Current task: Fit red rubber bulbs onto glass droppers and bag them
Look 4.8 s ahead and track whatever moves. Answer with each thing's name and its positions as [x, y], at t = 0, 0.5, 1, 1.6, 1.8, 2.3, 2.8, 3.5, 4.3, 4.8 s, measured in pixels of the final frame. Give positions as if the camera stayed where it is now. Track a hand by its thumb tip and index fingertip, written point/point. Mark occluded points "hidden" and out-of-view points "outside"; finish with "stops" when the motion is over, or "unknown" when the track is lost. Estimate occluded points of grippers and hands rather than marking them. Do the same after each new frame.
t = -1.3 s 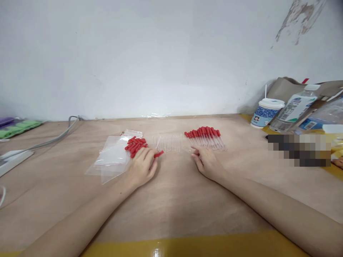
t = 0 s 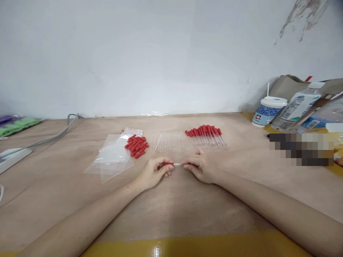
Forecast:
red rubber bulb: [168, 163] [168, 166] [168, 165] [168, 165] [168, 166] [195, 127] hidden hidden hidden hidden
clear glass dropper tube: [181, 163] [181, 165] [180, 164] [180, 165] [180, 165] [202, 136] hidden hidden hidden hidden
left hand: [173, 166]/[174, 166] [174, 168]/[174, 168] [174, 167]/[174, 166] [173, 168]/[175, 165] [173, 167]/[176, 165] [169, 164]/[171, 161] [169, 165]/[171, 162] [154, 154]/[153, 154] [165, 159]/[165, 160] [170, 160]/[170, 158]
right hand: [186, 165]/[182, 167] [187, 165]/[184, 167] [184, 164]/[184, 167] [180, 163]/[184, 172] [180, 163]/[185, 172] [201, 135]/[203, 142] [201, 135]/[204, 139] unknown

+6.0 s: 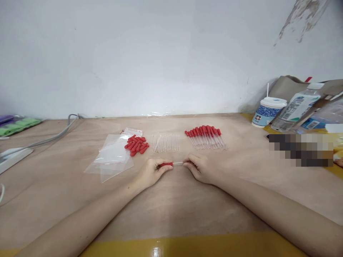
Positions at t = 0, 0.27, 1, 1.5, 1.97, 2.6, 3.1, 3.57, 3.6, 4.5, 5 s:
red rubber bulb: [167, 164] [167, 166] [167, 168] [197, 126] hidden hidden hidden hidden hidden hidden hidden
clear glass dropper tube: [180, 163] [180, 166] [179, 168] [203, 137] hidden hidden hidden hidden hidden hidden hidden
red rubber bulb: hidden hidden hidden hidden hidden hidden hidden [162, 160] [165, 163] [167, 162] [169, 165]
clear glass dropper tube: hidden hidden hidden hidden hidden [179, 139] [188, 145] [188, 153] [188, 154] [179, 162] [180, 165]
left hand: [172, 166]/[174, 164] [173, 171]/[175, 165] [174, 172]/[176, 166] [173, 171]/[174, 162] [173, 171]/[174, 163] [168, 165]/[170, 162] [146, 150]/[144, 150] [162, 161]/[161, 161] [163, 162]/[163, 162] [172, 164]/[172, 164] [174, 169]/[173, 168]
right hand: [186, 163]/[185, 166] [184, 165]/[182, 169] [180, 166]/[184, 175] [201, 135]/[203, 141] [198, 137]/[201, 141] [179, 143]/[181, 141] [189, 147]/[192, 148] [190, 155]/[191, 157] [190, 156]/[190, 157] [182, 165]/[179, 166] [186, 164]/[181, 166]

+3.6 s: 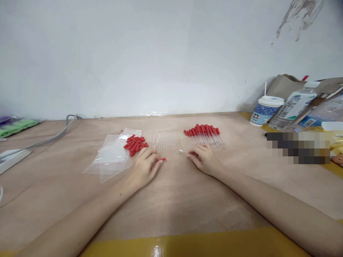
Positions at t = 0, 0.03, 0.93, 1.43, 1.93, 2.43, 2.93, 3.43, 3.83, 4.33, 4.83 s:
red rubber bulb: [161, 160] [164, 162] [166, 161] [168, 165] [168, 163] [168, 166] [169, 164] [170, 165] [172, 156] hidden hidden
clear glass dropper tube: [186, 152] [186, 153] [178, 161] [179, 165] [180, 162] [179, 165] [180, 163] [181, 164] [183, 158] hidden hidden
left hand: [161, 160]/[160, 161] [162, 162]/[162, 162] [171, 163]/[171, 163] [173, 168]/[172, 167] [172, 166]/[173, 165] [173, 170]/[174, 168] [172, 166]/[173, 166] [173, 166]/[170, 171] [170, 164]/[169, 154] [171, 169]/[172, 164] [171, 169]/[172, 164]
right hand: [189, 154]/[190, 156] [189, 155]/[189, 156] [181, 164]/[178, 165] [184, 163]/[180, 165] [185, 163]/[184, 164] [181, 165]/[180, 168] [183, 163]/[182, 166] [185, 164]/[183, 167] [185, 156]/[185, 159] [190, 135]/[193, 138] [183, 138]/[186, 139]

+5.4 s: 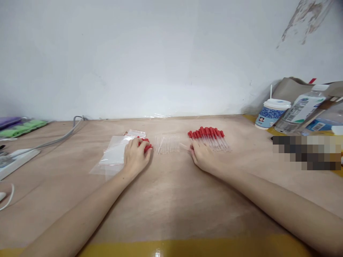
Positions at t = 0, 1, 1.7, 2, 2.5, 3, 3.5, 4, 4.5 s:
red rubber bulb: hidden [169, 160] [169, 161] [170, 163] [172, 168] [170, 164] [171, 166] [171, 168] [184, 141]
clear glass dropper tube: [186, 147] [187, 159] [182, 162] [182, 164] [184, 167] [183, 164] [183, 166] [182, 167] [193, 149]
left hand: [151, 148]/[151, 147] [169, 161]/[168, 158] [173, 164]/[174, 162] [174, 165]/[175, 164] [175, 169]/[177, 171] [174, 167]/[175, 164] [175, 170]/[177, 169] [176, 171]/[177, 169] [171, 166]/[172, 159]
right hand: [191, 149]/[192, 151] [191, 162]/[189, 162] [187, 165]/[184, 166] [186, 167]/[183, 169] [187, 167]/[186, 169] [190, 163]/[189, 166] [188, 165]/[186, 169] [185, 166]/[185, 172] [196, 149]/[195, 153]

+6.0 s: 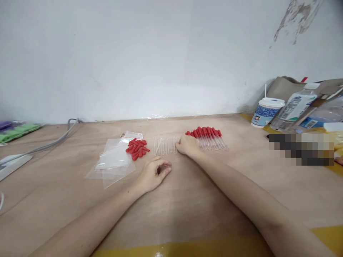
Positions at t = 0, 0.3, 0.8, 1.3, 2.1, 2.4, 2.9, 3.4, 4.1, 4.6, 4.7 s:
red rubber bulb: hidden hidden hidden [134, 151] [167, 165] [168, 166] [170, 172] [167, 168] [168, 171] [174, 161] [182, 144]
clear glass dropper tube: hidden hidden [186, 158] [183, 161] [180, 164] [181, 166] [181, 170] [181, 166] [181, 170] [185, 161] [192, 151]
left hand: [169, 167]/[171, 166] [145, 149]/[143, 148] [145, 149]/[139, 153] [139, 148]/[137, 150] [172, 168]/[172, 166] [171, 168]/[173, 167] [174, 174]/[176, 174] [172, 169]/[174, 169] [174, 174]/[175, 171] [171, 168]/[171, 160] [170, 168]/[171, 164]
right hand: [178, 142]/[181, 143] [182, 146]/[184, 147] [193, 161]/[192, 162] [191, 163]/[187, 162] [187, 166]/[184, 166] [186, 167]/[182, 167] [187, 169]/[183, 170] [188, 166]/[185, 168] [185, 170]/[183, 173] [189, 161]/[189, 164] [194, 151]/[194, 156]

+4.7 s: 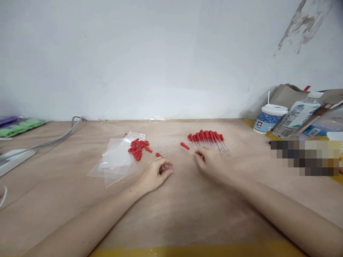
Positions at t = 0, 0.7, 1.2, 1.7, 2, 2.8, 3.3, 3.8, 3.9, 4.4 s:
red rubber bulb: [159, 155] [159, 155] [160, 156] [165, 160] [171, 165] [171, 167] stops
clear glass dropper tube: hidden hidden hidden [183, 153] [186, 162] [181, 169] [183, 166] [182, 168] stops
left hand: [172, 170]/[173, 165] [172, 171]/[173, 171] [157, 156]/[160, 153] [165, 162]/[166, 159] [172, 168]/[175, 163] [174, 169]/[175, 169] stops
right hand: [196, 154]/[196, 158] [191, 142]/[194, 146] [179, 147]/[181, 145] [188, 156]/[185, 156] [194, 166]/[187, 162] [189, 172]/[180, 169] [189, 168]/[184, 167] [189, 167]/[185, 170] [187, 168]/[184, 171] [184, 169]/[184, 172]

